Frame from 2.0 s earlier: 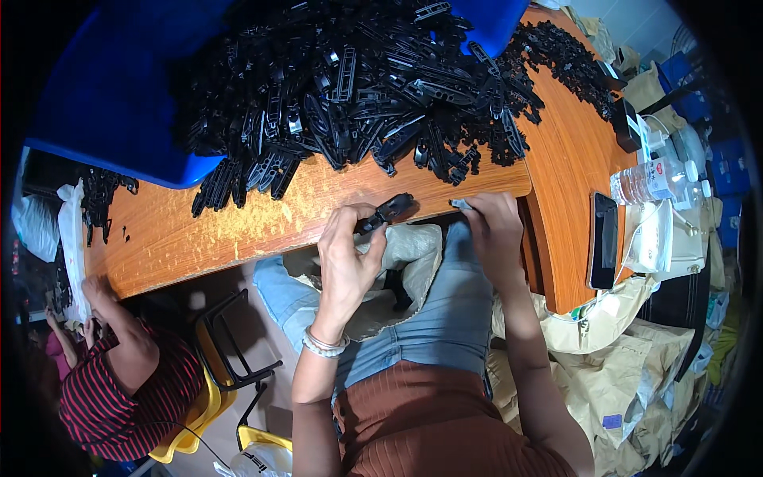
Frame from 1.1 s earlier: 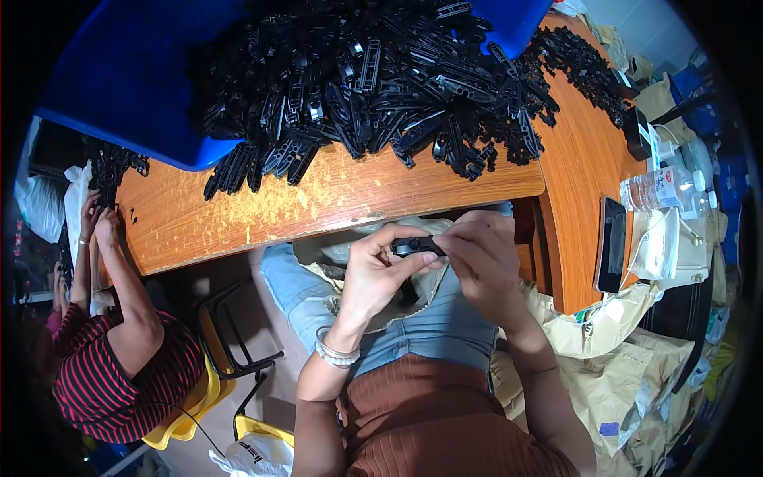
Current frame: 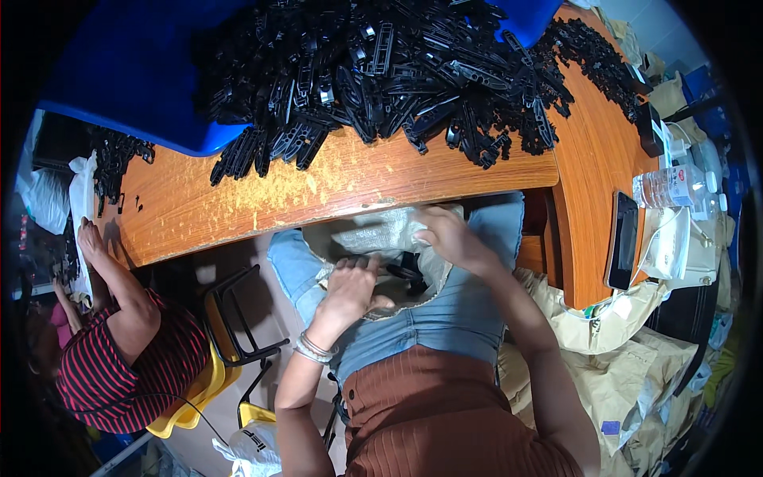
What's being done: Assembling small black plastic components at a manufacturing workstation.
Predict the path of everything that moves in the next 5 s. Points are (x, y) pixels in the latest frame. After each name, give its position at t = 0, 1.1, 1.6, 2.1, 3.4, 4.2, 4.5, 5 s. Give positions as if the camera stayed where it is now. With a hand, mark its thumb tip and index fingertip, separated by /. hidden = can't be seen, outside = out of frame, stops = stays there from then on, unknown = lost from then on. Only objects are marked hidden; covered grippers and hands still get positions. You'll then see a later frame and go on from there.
woven beige sack: (381, 260) (394, 270) (394, 270) (394, 270) (394, 270) (394, 270) (379, 261) (402, 262)
long black plastic clip: hidden hidden (429, 126) (405, 177) (435, 217) (431, 241) hidden hidden
small black plastic insert: hidden (485, 147) (492, 155) (501, 156) (448, 211) hidden hidden hidden
left hand: (390, 289)/(380, 255) (452, 155)/(472, 128) (457, 168)/(461, 152) (416, 189)/(403, 158) (432, 228)/(436, 205) (415, 232)/(418, 224) (401, 300)/(392, 288) (416, 324)/(417, 296)
right hand: (415, 238)/(415, 224) (486, 154)/(495, 143) (497, 148)/(501, 142) (499, 147)/(498, 133) (450, 224)/(451, 202) (452, 238)/(444, 217) (419, 286)/(412, 274) (432, 206)/(435, 196)

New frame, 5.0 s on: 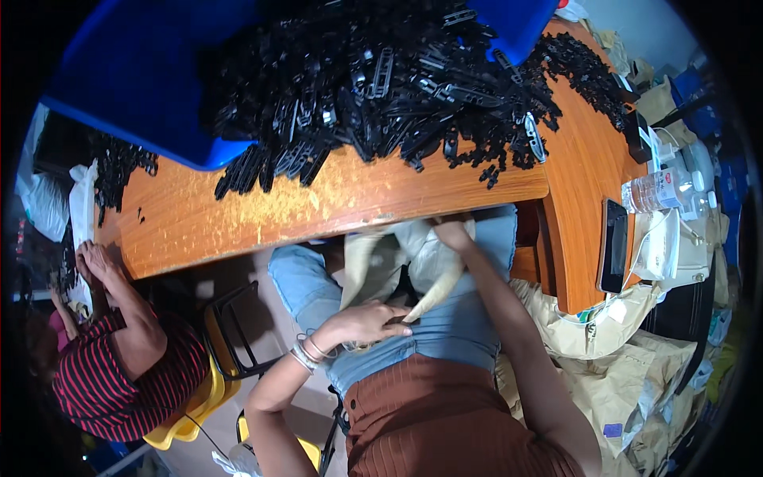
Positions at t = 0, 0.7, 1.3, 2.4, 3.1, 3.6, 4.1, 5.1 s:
woven beige sack: (396, 277) (404, 261) stops
long black plastic clip: hidden (422, 143) (434, 208) (416, 261) hidden hidden hidden hidden
small black plastic insert: hidden (471, 161) (452, 202) hidden hidden hidden hidden hidden
long black plastic clip: hidden hidden (427, 143) (427, 143) (418, 158) (404, 165) (407, 213) (429, 243)
small black plastic insert: hidden hidden hidden hidden (445, 170) (445, 179) (452, 200) hidden
left hand: (411, 335)/(411, 309) (409, 160)/(404, 142) (432, 221)/(430, 205) (409, 222)/(415, 209) (416, 172)/(398, 167) (387, 182)/(386, 168) (411, 225)/(394, 218) (428, 255)/(426, 239)
right hand: (423, 221)/(425, 211) (479, 168)/(474, 156) (469, 211)/(463, 199) (442, 258)/(433, 248) (451, 174)/(450, 166) (455, 180)/(451, 167) (462, 203)/(456, 195) (444, 256)/(443, 236)

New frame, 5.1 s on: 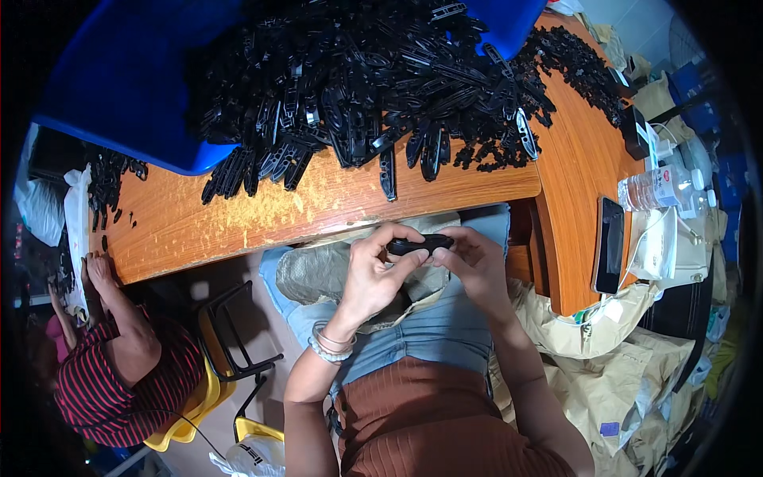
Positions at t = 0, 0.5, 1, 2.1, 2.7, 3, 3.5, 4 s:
long black plastic clip: (415, 145) (426, 144) (422, 152) (418, 237) (421, 247) hidden hidden hidden
small black plastic insert: hidden (484, 168) (482, 181) (437, 235) hidden hidden hidden hidden
long black plastic clip: hidden hidden hidden hidden hidden hidden (406, 156) (413, 199)
left hand: (418, 256)/(417, 240) (435, 164)/(417, 162) (413, 177)/(410, 168) (438, 250)/(431, 226) (418, 252)/(418, 234) (395, 157)/(390, 147) (397, 180)/(388, 169) (406, 218)/(402, 197)
right hand: (436, 257)/(435, 237) (486, 175)/(488, 168) (490, 174)/(486, 161) (454, 236)/(448, 227) (439, 251)/(436, 237) (456, 218)/(447, 210) (479, 182)/(475, 172) (467, 197)/(459, 188)

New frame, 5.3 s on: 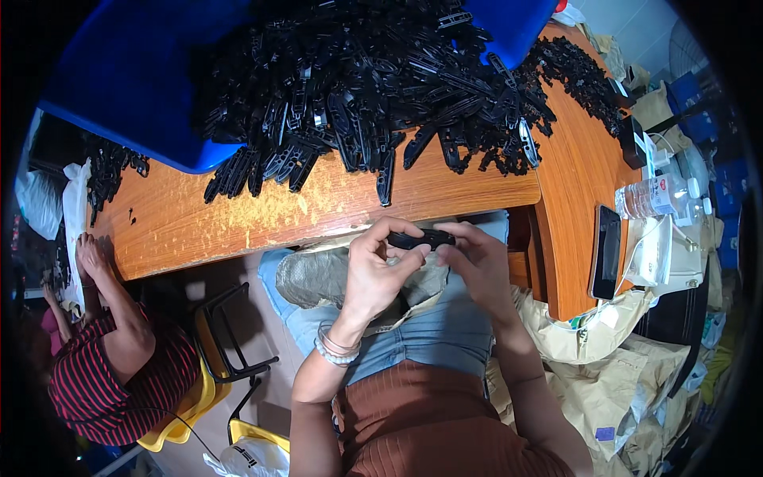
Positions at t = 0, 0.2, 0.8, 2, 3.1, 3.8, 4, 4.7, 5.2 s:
long black plastic clip: (385, 179) (385, 179) (395, 188) (424, 226) hidden hidden hidden hidden hidden
small black plastic insert: hidden hidden (460, 183) (442, 219) hidden hidden hidden hidden hidden
long black plastic clip: hidden hidden hidden hidden hidden (403, 191) (409, 200) (418, 218) hidden
small black plastic insert: hidden hidden hidden hidden (483, 164) (452, 168) (442, 176) hidden hidden
left hand: (421, 247)/(418, 232) (410, 241)/(411, 238) (401, 211)/(397, 205) (430, 237)/(427, 213) (386, 157)/(357, 150) (400, 204)/(391, 193) (407, 210)/(402, 196) (419, 224)/(419, 213) (380, 179)/(382, 176)
right hand: (442, 247)/(441, 222) (439, 255)/(434, 240) (466, 185)/(465, 177) (447, 225)/(444, 211) (490, 174)/(484, 162) (467, 172)/(465, 165) (456, 184)/(456, 175) (436, 226)/(434, 206) (469, 174)/(469, 165)

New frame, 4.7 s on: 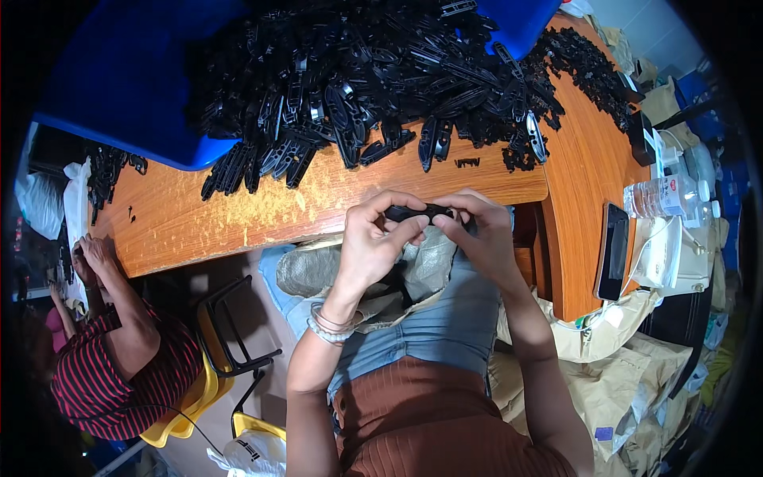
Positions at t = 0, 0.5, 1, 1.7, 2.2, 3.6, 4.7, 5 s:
long black plastic clip: (386, 148) (399, 147) (394, 172) (404, 210) hidden hidden hidden hidden
small black plastic insert: (467, 162) (465, 162) (448, 185) hidden hidden hidden hidden hidden
long black plastic clip: hidden hidden hidden hidden hidden (415, 177) (415, 218) (412, 225)
small black plastic insert: hidden hidden hidden hidden hidden (451, 179) (432, 214) (429, 221)
left hand: (420, 221)/(420, 210) (380, 174)/(381, 171) (379, 184)/(370, 172) (406, 220)/(394, 203) (418, 201)/(416, 197) (404, 196)/(402, 182) (417, 229)/(419, 208) (419, 235)/(420, 217)
right hand: (438, 224)/(436, 202) (472, 169)/(472, 159) (462, 193)/(462, 184) (428, 216)/(424, 197) (479, 214)/(475, 202) (457, 182)/(456, 170) (443, 218)/(439, 210) (443, 228)/(436, 213)

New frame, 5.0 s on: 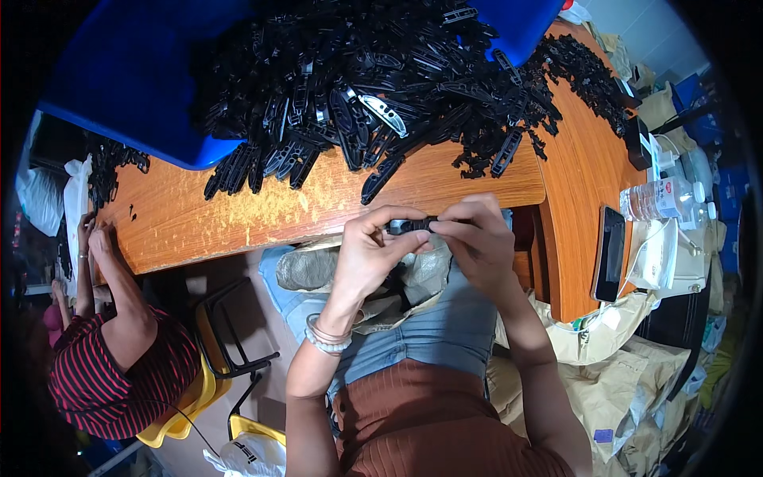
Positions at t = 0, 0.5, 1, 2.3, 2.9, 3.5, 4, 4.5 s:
long black plastic clip: (412, 227) (411, 270) hidden hidden hidden hidden hidden hidden
long black plastic clip: (381, 178) (381, 178) (398, 183) hidden hidden hidden hidden hidden
long black plastic clip: hidden hidden (407, 151) (407, 152) (397, 179) (419, 209) (402, 270) hidden
small black plastic insert: hidden hidden hidden hidden (470, 175) (441, 204) hidden hidden
left hand: (419, 237)/(420, 219) (402, 255)/(409, 245) (397, 207)/(392, 197) (415, 181)/(408, 173) (399, 190)/(392, 172) (427, 222)/(424, 204) (407, 183)/(401, 186) (394, 169)/(375, 174)
right hand: (442, 229)/(436, 215) (431, 269)/(420, 251) (476, 181)/(478, 175) (470, 199)/(467, 182) (476, 180)/(477, 167) (449, 213)/(448, 198) (444, 238)/(433, 222) (466, 178)/(463, 167)

